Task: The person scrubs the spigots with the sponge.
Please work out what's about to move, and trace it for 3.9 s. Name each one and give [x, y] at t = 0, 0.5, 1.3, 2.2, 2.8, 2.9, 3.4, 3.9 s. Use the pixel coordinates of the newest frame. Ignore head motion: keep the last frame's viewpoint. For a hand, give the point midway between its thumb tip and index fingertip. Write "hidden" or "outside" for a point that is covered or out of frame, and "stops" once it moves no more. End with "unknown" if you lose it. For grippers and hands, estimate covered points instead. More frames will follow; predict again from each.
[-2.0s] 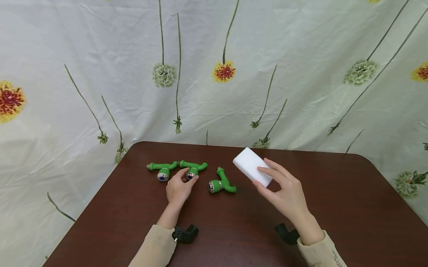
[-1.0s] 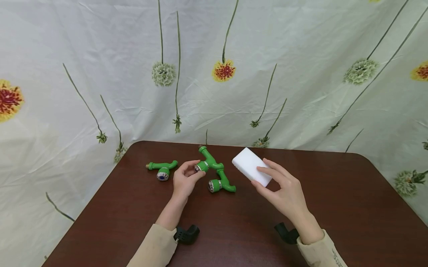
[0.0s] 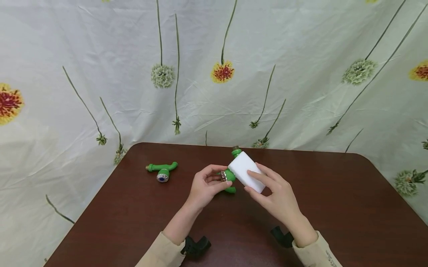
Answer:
white sponge: [247, 172] [244, 175] [254, 168] [251, 170] [249, 172] [250, 170] [257, 167] [261, 166]
green spigot with chrome cap: [234, 170] [238, 170] [241, 175] [239, 174] [238, 176] [238, 175] [240, 170] [241, 169]
right hand: [240, 182] [237, 184] [247, 177] [244, 178] [243, 180] [244, 178] [251, 174] [252, 174]

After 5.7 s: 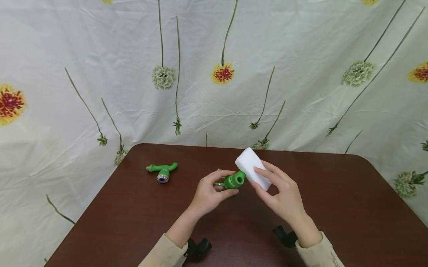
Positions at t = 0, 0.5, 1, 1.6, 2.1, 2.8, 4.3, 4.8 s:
white sponge: [253, 168] [249, 171] [250, 172] [257, 166] [258, 166] [252, 170] [247, 172] [243, 175]
green spigot with chrome cap: [235, 179] [234, 181] [232, 180] [237, 178] [237, 170] [231, 167] [228, 175] [227, 178]
left hand: [228, 182] [228, 183] [228, 181] [229, 182] [226, 178] [219, 170] [222, 175] [224, 178]
right hand: [246, 178] [242, 178] [243, 180] [249, 174] [251, 173] [245, 178] [240, 181] [238, 183]

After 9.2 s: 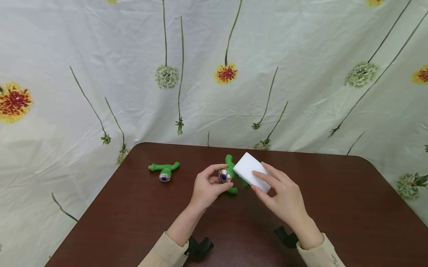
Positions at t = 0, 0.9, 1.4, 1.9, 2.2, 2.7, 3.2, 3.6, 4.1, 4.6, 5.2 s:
green spigot with chrome cap: [231, 171] [231, 173] [233, 179] [234, 179] [235, 179] [231, 175] [229, 176] [230, 179] [232, 185] [233, 185] [217, 170]
left hand: [222, 175] [224, 174] [227, 181] [228, 181] [228, 181] [225, 175] [218, 172] [224, 173] [229, 179] [228, 180] [207, 166]

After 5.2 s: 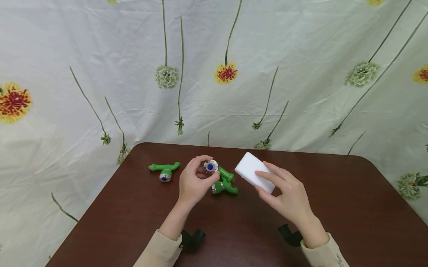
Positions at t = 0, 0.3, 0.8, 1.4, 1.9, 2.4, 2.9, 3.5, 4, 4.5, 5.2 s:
white sponge: [255, 173] [256, 171] [258, 170] [257, 171] [257, 171] [256, 172] [256, 172] [256, 172] [255, 173] [252, 174] [245, 178]
green spigot with chrome cap: [217, 171] [205, 163] [201, 166] [202, 173] stops
green spigot with chrome cap: [166, 171] [166, 171] [166, 171] [166, 171] [166, 171] [166, 171] [166, 169] [176, 163] [213, 161] [233, 170] [241, 174]
left hand: [207, 166] [196, 164] [191, 171] [190, 177] [181, 169] [159, 166] [158, 173] [166, 166] [197, 165] [218, 174] [225, 180]
right hand: [249, 180] [251, 179] [251, 178] [251, 178] [251, 178] [250, 179] [249, 179] [249, 179] [249, 180] [244, 181] [237, 186]

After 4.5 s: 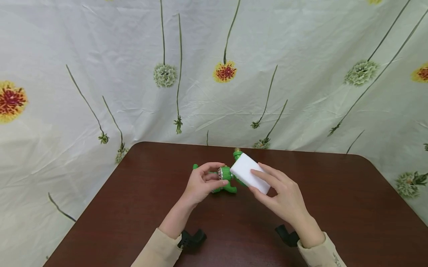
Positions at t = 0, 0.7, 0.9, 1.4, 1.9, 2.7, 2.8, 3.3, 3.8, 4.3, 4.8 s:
white sponge: [251, 174] [244, 178] [245, 175] [251, 171] [252, 171] [247, 176] [248, 176] [254, 169] [260, 167] [260, 167] [257, 170]
green spigot with chrome cap: [232, 170] [240, 174] [242, 176] [243, 179] [241, 177] [241, 174] [242, 174] [244, 178] [241, 169] [242, 171] [239, 175]
left hand: [217, 174] [224, 180] [228, 182] [230, 183] [227, 179] [228, 179] [228, 179] [230, 181] [221, 173] [222, 175] [226, 181]
right hand: [243, 181] [235, 186] [237, 183] [245, 178] [246, 178] [240, 183] [240, 183] [247, 175] [253, 175] [253, 174] [250, 177]

